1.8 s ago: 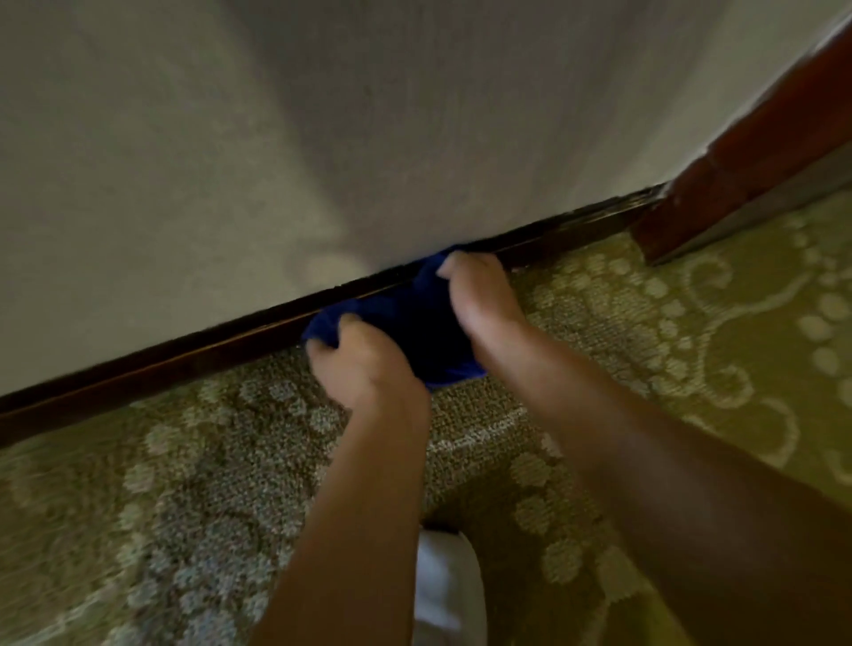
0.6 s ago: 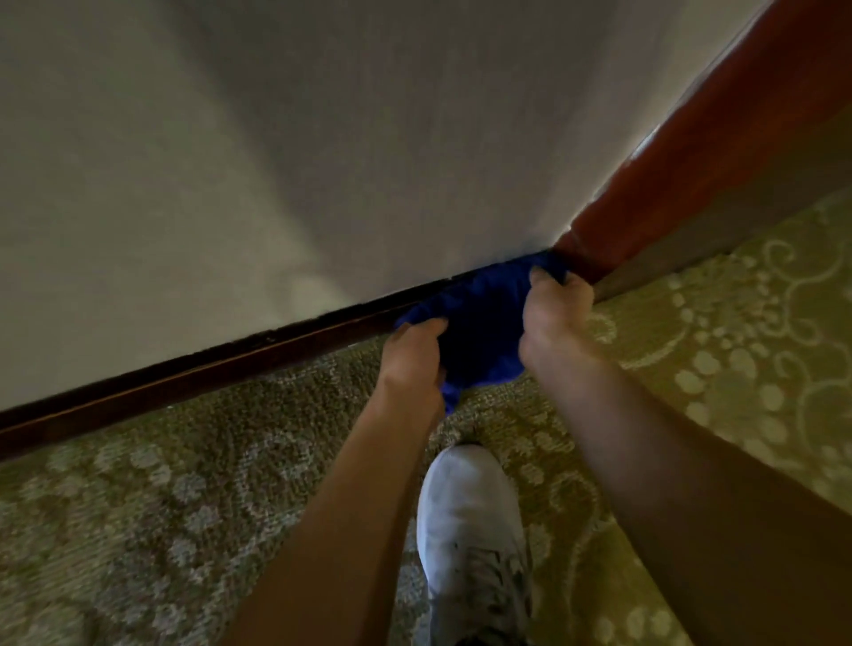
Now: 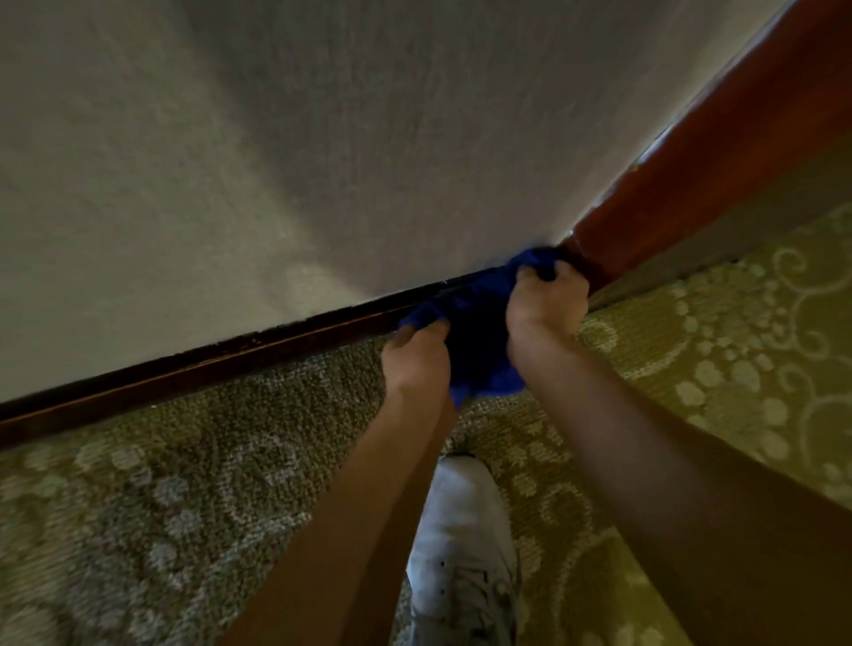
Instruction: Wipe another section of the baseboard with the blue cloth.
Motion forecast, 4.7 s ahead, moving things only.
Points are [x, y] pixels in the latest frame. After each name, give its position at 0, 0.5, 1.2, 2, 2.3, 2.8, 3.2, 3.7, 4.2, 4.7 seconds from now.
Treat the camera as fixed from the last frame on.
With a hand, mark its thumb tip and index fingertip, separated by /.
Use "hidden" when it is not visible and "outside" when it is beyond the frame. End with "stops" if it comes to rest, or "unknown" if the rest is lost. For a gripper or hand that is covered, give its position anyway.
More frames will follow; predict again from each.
blue cleaning cloth: [478, 324] [479, 332] [466, 340] [534, 442] [552, 378] [598, 327] [572, 342] [572, 334] [577, 321] [600, 318]
left hand: [444, 328]/[440, 321] [451, 330]/[447, 322] [439, 320]/[432, 317] [469, 389]/[445, 366] [511, 334]/[496, 321] [576, 276]/[602, 267] [555, 293]/[560, 272] [546, 287]/[542, 270] [548, 266]/[544, 260] [583, 275]/[597, 254]
right hand: [527, 261]/[543, 259] [517, 273]/[521, 270] [500, 278]/[506, 270] [597, 407]/[569, 411] [597, 363]/[587, 357] [638, 323]/[612, 321] [589, 352]/[578, 341] [591, 340]/[573, 331] [604, 305]/[588, 295] [630, 308]/[607, 294]

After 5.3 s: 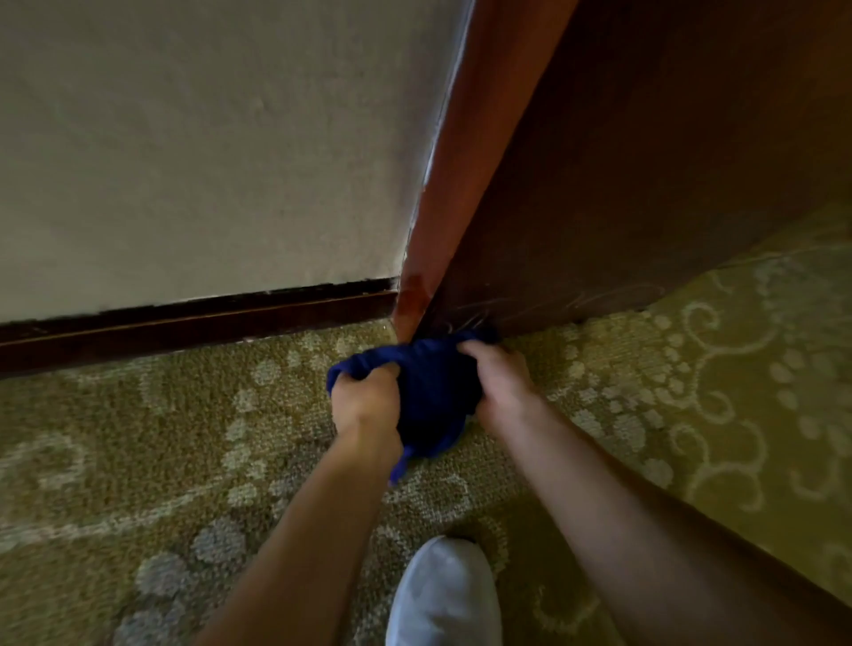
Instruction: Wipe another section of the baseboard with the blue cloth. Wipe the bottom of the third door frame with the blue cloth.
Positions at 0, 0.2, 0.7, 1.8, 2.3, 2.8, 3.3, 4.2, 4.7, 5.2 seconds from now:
blue cleaning cloth: [430, 389] [452, 358] [476, 349] [512, 387] [504, 393] [569, 313] [544, 310] [560, 355] [674, 375] [656, 301]
left hand: [397, 362]/[375, 358] [419, 335]/[410, 327] [442, 333]/[441, 329] [441, 347]/[425, 334] [460, 362]/[444, 361] [538, 300]/[519, 286] [504, 282]/[478, 268] [541, 342]/[508, 326] [641, 350]/[602, 345] [628, 292]/[614, 272]
right hand: [455, 349]/[468, 348] [484, 319]/[488, 309] [512, 304]/[518, 295] [555, 372]/[549, 353] [545, 354]/[545, 350] [630, 280]/[634, 279] [603, 275]/[604, 265] [598, 320]/[601, 311] [711, 335]/[694, 332] [704, 274]/[677, 265]

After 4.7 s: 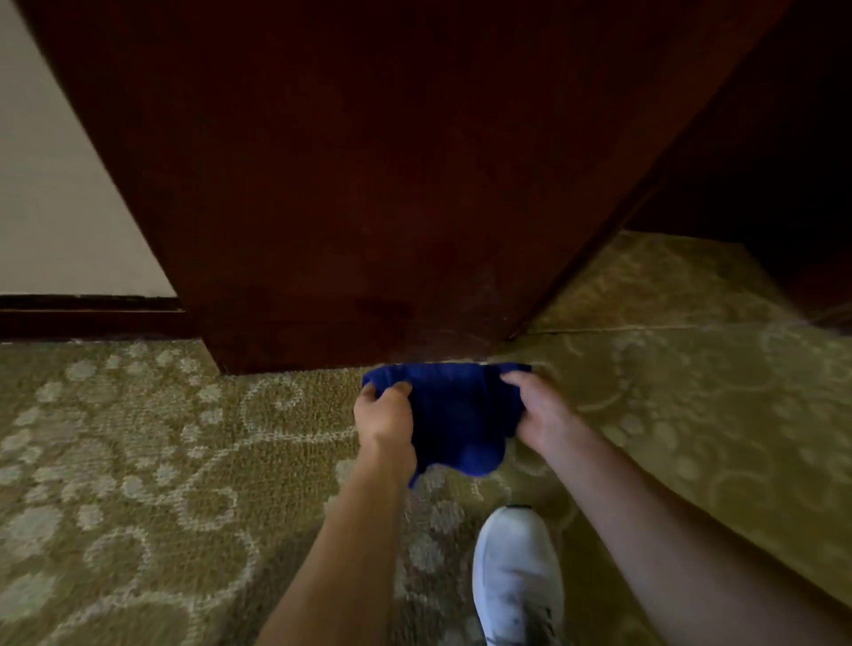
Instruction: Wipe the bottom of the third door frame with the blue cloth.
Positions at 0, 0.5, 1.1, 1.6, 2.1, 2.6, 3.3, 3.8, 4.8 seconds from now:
blue cleaning cloth: [455, 413] [453, 344] [472, 334] [485, 340] [481, 350] [480, 354] [477, 372] [484, 372] [506, 360]
left hand: [409, 383]/[394, 378] [417, 331]/[409, 313] [442, 316]/[433, 307] [454, 323]/[454, 315] [452, 334]/[453, 330] [444, 338]/[437, 331] [451, 367]/[445, 359] [459, 361]/[447, 357] [484, 347]/[475, 346]
right hand: [496, 380]/[490, 377] [498, 324]/[493, 317] [529, 320]/[541, 296] [534, 320]/[544, 307] [522, 329]/[533, 323] [518, 327]/[521, 326] [518, 342]/[512, 335] [522, 342]/[517, 336] [538, 325]/[540, 317]

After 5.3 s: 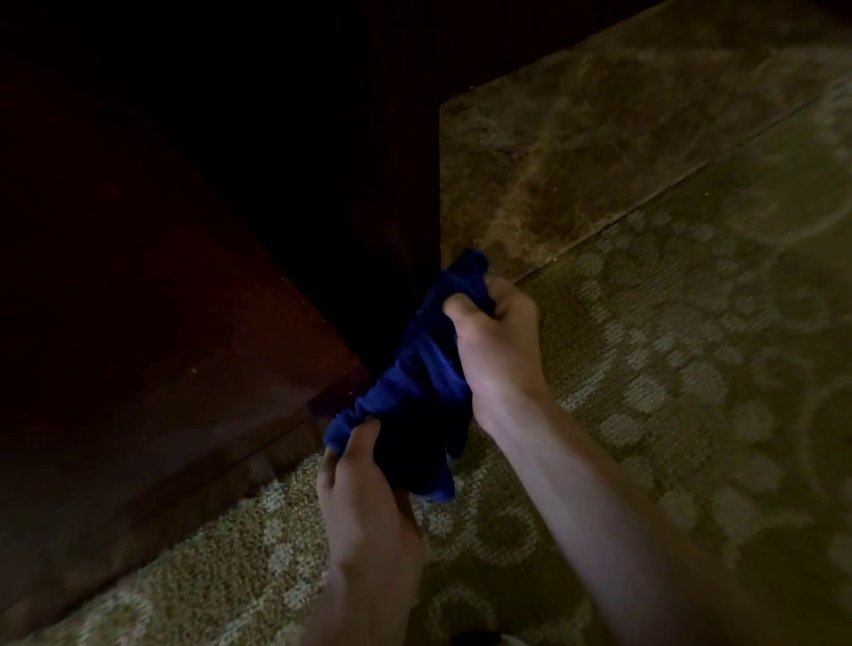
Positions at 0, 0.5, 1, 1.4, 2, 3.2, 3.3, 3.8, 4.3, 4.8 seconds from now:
blue cleaning cloth: [417, 386] [419, 370] [384, 388] [330, 452] [314, 544] hidden hidden hidden outside outside
left hand: [376, 414]/[367, 397] [387, 405]/[376, 386] [324, 424]/[313, 389] [239, 469]/[260, 432] [200, 556]/[194, 512] unknown
right hand: [452, 297]/[454, 309] [462, 271]/[458, 263] [438, 290]/[445, 257] [396, 369]/[393, 350] [387, 464]/[385, 422] unknown

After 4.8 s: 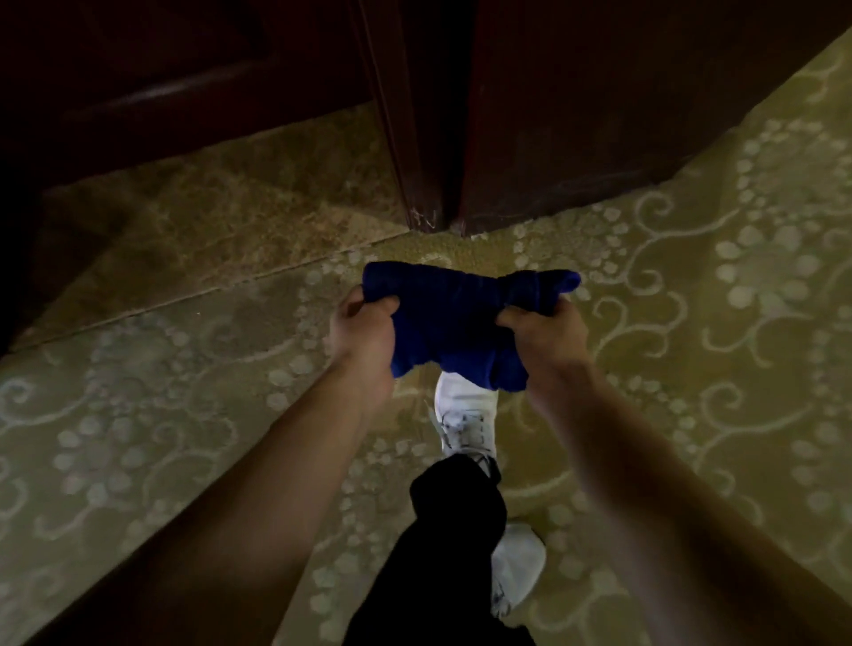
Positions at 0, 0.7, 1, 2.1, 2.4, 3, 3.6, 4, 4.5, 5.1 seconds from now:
blue cleaning cloth: [455, 320] [442, 263] [446, 261] [453, 256] [459, 228] [488, 242] [499, 229] [506, 244] [507, 249] [521, 236]
left hand: [394, 303]/[396, 285] [414, 241]/[414, 229] [422, 230]/[409, 230] [417, 220]/[414, 232] [422, 191]/[419, 204] [452, 202]/[461, 202] [459, 200]/[460, 192] [483, 228]/[472, 231] [475, 234]/[470, 232] [491, 215]/[487, 210]
right hand: [501, 314]/[508, 298] [468, 258]/[477, 250] [466, 252]/[480, 251] [471, 249]/[478, 239] [481, 232]/[496, 216] [507, 242]/[520, 226] [519, 227]/[532, 210] [514, 216]/[528, 210] [520, 227]/[527, 216] [544, 208]/[560, 202]

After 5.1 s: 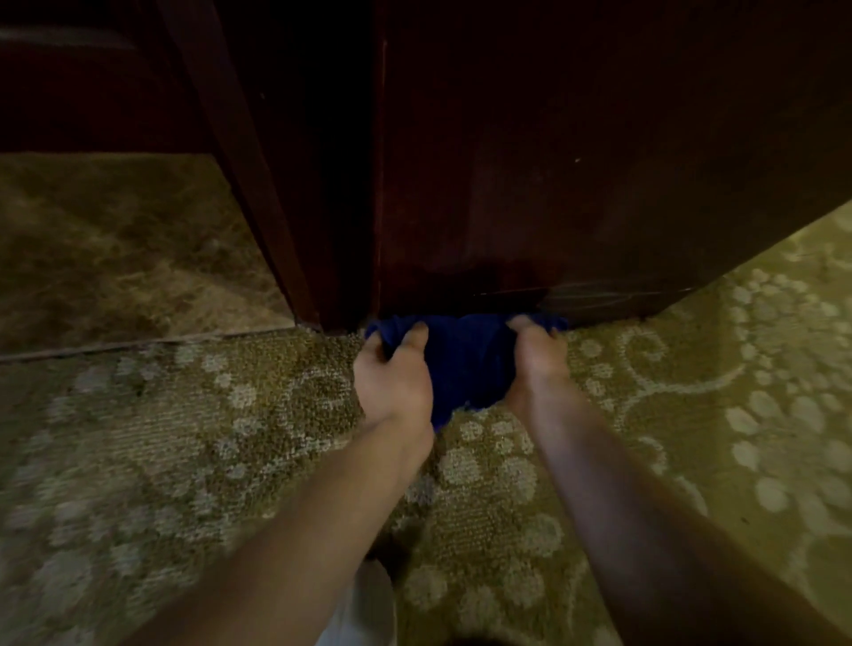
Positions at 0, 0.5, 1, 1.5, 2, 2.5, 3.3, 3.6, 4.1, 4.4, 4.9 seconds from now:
blue cleaning cloth: [466, 358] [474, 364] [474, 377] [358, 370] [513, 385] [585, 369] [606, 326] [598, 347] [632, 343] [704, 299] [711, 292]
left hand: [421, 316]/[416, 309] [433, 325]/[409, 328] [428, 355]/[433, 348] [283, 321]/[266, 319] [438, 386]/[437, 358] [554, 349]/[550, 351] [567, 300]/[556, 295] [569, 321]/[552, 315] [613, 326]/[592, 321] [660, 288]/[634, 287] [656, 273]/[665, 267]
right hand: [504, 321]/[525, 317] [510, 343]/[516, 326] [515, 343]/[527, 338] [387, 363]/[402, 349] [575, 350]/[563, 350] [600, 327]/[594, 327] [662, 281]/[660, 281] [632, 318]/[626, 314] [667, 317]/[668, 311] [762, 260]/[777, 248] [781, 249]/[793, 244]

